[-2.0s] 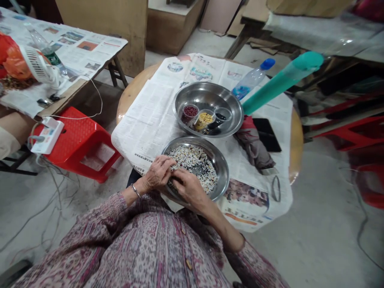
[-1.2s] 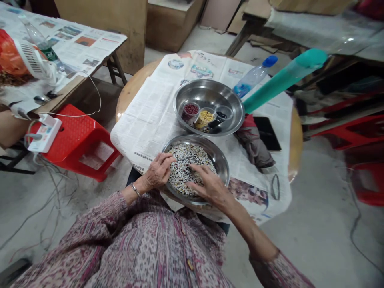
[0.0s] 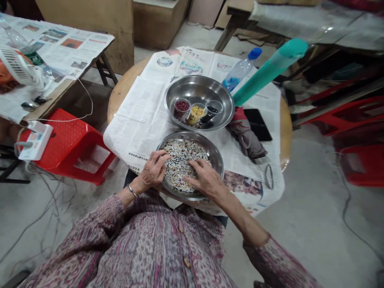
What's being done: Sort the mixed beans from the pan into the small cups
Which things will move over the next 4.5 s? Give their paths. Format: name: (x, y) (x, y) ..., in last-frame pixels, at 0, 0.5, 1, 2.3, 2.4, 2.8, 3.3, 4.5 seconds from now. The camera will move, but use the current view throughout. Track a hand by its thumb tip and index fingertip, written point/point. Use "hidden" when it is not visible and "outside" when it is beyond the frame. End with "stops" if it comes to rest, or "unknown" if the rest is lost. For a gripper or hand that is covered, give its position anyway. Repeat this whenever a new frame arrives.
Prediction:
right hand: (186, 173)/(186, 163) (171, 182)/(166, 181) (191, 184)/(189, 188) (185, 164)/(179, 162) (190, 158)/(184, 156) (172, 162)/(167, 157) (186, 167)/(182, 162) (193, 170)/(188, 169)

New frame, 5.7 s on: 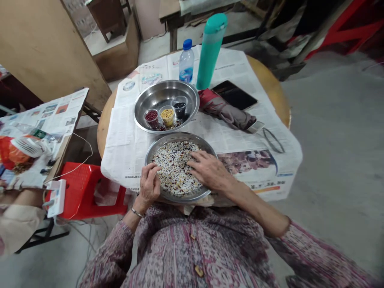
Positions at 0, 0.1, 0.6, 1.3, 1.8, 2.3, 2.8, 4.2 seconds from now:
left hand: (156, 175)/(162, 169) (159, 175)/(164, 169) (178, 165)/(177, 148) (192, 181)/(195, 178) (173, 168)/(172, 158) (181, 154)/(188, 152) (185, 161)/(190, 161) (161, 170)/(167, 167)
right hand: (190, 170)/(186, 166) (192, 166)/(188, 161) (192, 173)/(188, 171) (203, 173)/(193, 164) (201, 173)/(193, 162) (202, 173)/(193, 164) (202, 173)/(193, 163) (178, 167)/(173, 166)

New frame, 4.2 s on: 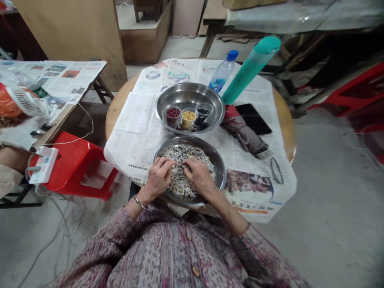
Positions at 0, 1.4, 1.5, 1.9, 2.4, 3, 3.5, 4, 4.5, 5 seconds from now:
pinch of black beans: hidden hidden hidden (179, 167) (201, 110) (197, 113) hidden hidden hidden hidden
left hand: (170, 166)/(177, 165) (170, 176)/(173, 175) (169, 176)/(173, 176) (168, 175)/(170, 177) (168, 174)/(169, 178) (168, 176)/(169, 178) (169, 176)/(170, 178) (169, 174)/(171, 177) (168, 173)/(171, 164) (168, 173)/(172, 165)
right hand: (185, 168)/(180, 166) (190, 170)/(188, 172) (186, 176)/(185, 179) (180, 167)/(177, 169) (202, 110)/(199, 111) (201, 113)/(197, 115) (192, 131)/(190, 134) (183, 162)/(181, 163) (183, 166)/(178, 167) (185, 183)/(181, 185)

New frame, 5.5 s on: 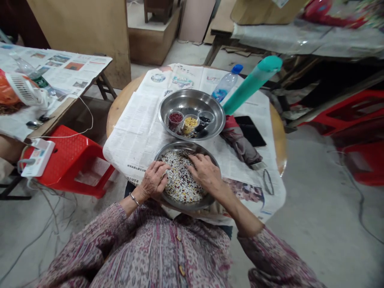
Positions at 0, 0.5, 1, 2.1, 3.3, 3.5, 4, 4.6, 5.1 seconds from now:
left hand: (166, 175)/(172, 169) (167, 173)/(173, 168) (176, 166)/(184, 161) (183, 175)/(186, 170) (186, 182)/(193, 171) (188, 172)/(192, 175) (200, 181)/(208, 174) (193, 172)/(196, 155) (182, 165)/(184, 158)
right hand: (187, 166)/(186, 158) (194, 173)/(186, 168) (191, 172)/(189, 164) (201, 182)/(192, 176) (213, 181)/(205, 174) (213, 181)/(205, 174) (218, 182)/(212, 173) (215, 181)/(209, 174) (214, 181)/(207, 175)

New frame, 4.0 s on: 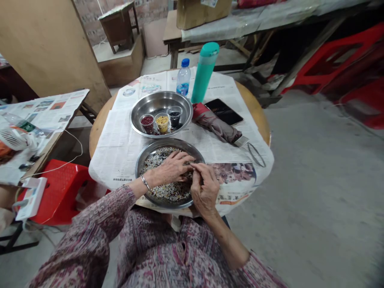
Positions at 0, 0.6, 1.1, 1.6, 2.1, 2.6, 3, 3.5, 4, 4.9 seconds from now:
left hand: (188, 177)/(193, 168) (177, 170)/(176, 152) (165, 166)/(166, 159) (182, 181)/(187, 178) (161, 168)/(162, 166) (166, 167)/(172, 167) (163, 189)/(161, 177) (168, 167)/(171, 161) (181, 186)/(187, 186) (169, 185)/(173, 189)
right hand: (197, 172)/(189, 165) (195, 172)/(187, 167) (194, 173)/(186, 169) (196, 174)/(190, 170) (186, 176)/(180, 172) (191, 176)/(183, 173) (191, 176)/(183, 173) (191, 176)/(183, 173) (192, 176)/(186, 172) (192, 178)/(187, 175)

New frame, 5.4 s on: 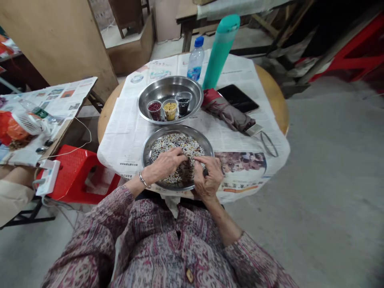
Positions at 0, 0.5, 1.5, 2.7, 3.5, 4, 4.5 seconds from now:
left hand: (178, 161)/(186, 162) (192, 171)/(197, 154) (178, 167)/(180, 166) (180, 158)/(184, 144) (177, 174)/(181, 175) (166, 156)/(167, 151) (163, 169)/(160, 174)

